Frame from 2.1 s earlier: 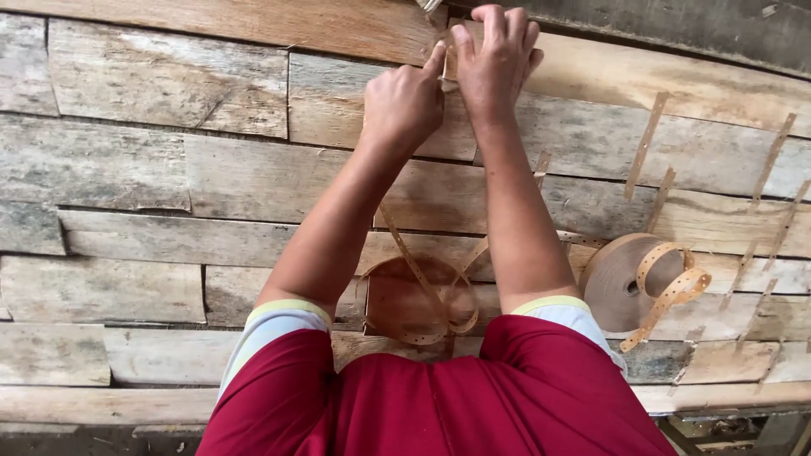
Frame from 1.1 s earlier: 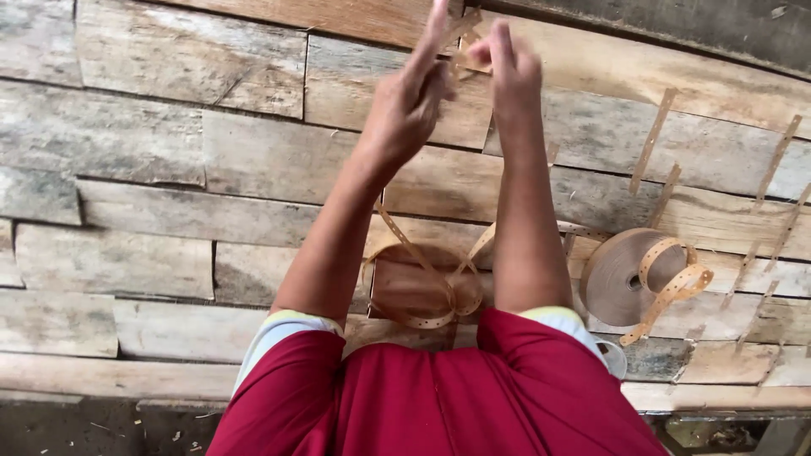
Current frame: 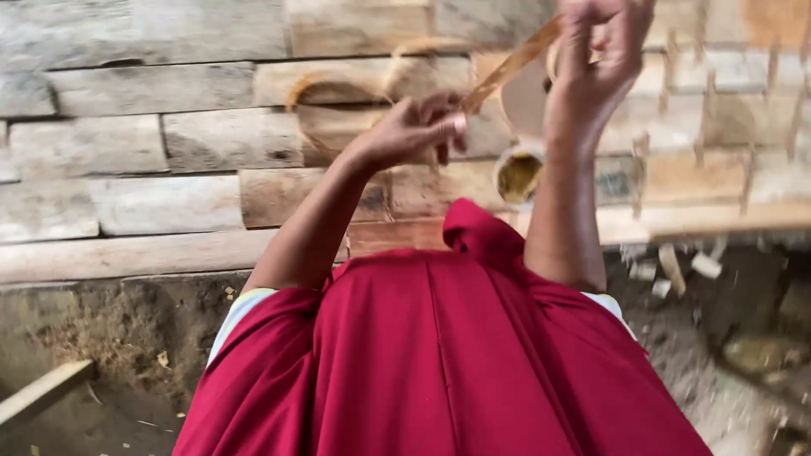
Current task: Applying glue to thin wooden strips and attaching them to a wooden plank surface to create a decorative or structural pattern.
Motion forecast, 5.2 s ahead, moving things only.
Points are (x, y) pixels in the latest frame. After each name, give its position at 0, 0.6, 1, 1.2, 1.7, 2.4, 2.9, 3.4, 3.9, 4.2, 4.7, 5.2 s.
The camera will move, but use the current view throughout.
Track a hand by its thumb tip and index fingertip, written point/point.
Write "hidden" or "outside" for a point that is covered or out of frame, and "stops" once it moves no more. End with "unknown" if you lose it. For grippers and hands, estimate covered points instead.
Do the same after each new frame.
perforated brown tape strip: (484, 89) (409, 173) (416, 158) (526, 166) (384, 118) outside outside outside outside outside (353, 89) (355, 88)
left hand: (461, 114)/(472, 116) (508, 185)/(505, 204) (511, 169)/(515, 185) (482, 144)/(488, 161) (389, 112)/(393, 85) outside outside outside outside outside outside outside
right hand: (583, 5)/(578, 35) (523, 212)/(523, 168) (515, 208)/(510, 170) (504, 201)/(505, 170) outside outside outside outside outside outside outside outside

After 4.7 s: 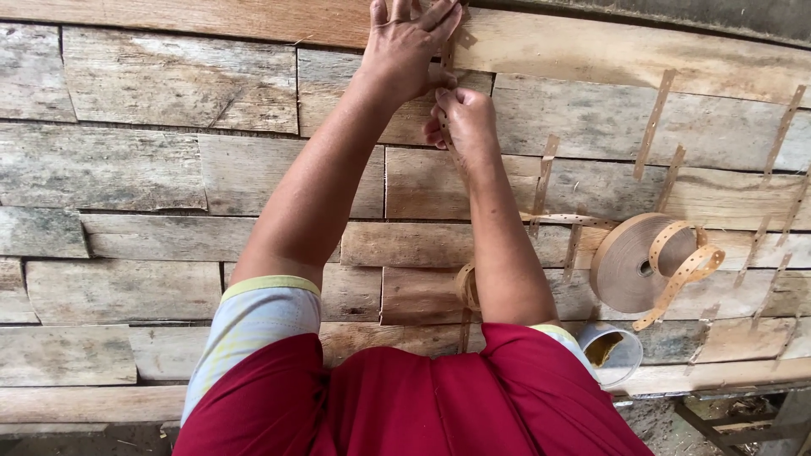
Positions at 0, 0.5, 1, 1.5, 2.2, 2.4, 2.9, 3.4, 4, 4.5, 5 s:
perforated brown tape strip: (466, 285) (468, 282) (474, 264) (485, 264) (490, 243) (495, 248) (607, 345) (655, 400) (515, 365) (547, 360) (596, 438)
left hand: (454, 83)/(459, 6) (452, 77)/(459, 6) (436, 68)/(461, 0) (454, 85)/outside (446, 58)/(464, 10) (462, 63)/(465, 16) (639, 300)/(655, 267) (623, 411)/(605, 417) (598, 368)/(592, 389) (665, 437)/(651, 455) outside
right hand: (437, 91)/(433, 108) (442, 86)/(431, 83) (470, 39)/(507, 33) outside (431, 81)/(493, 48) (455, 105)/(497, 83) (754, 301)/(722, 283) (795, 368)/(792, 369) (624, 395)/(631, 373) (570, 373)/(592, 343) outside/(605, 435)

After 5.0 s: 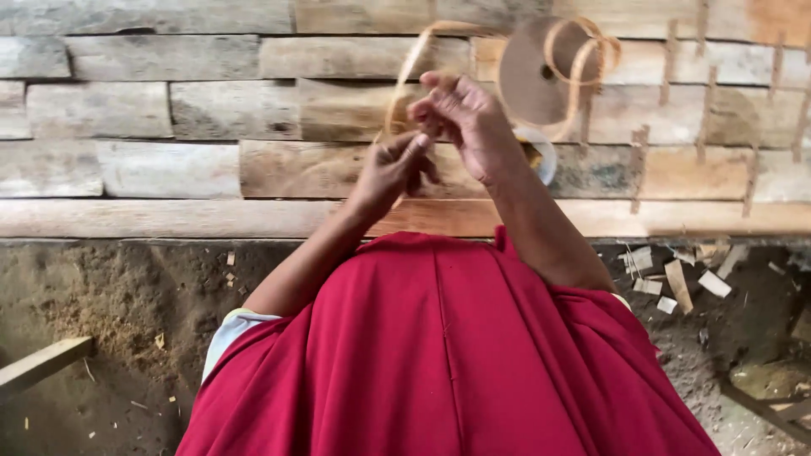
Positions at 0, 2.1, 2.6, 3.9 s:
perforated brown tape strip: (405, 70) (384, 57) stops
left hand: (425, 138)/(437, 148) outside outside outside
right hand: (433, 95)/(423, 82) outside outside outside

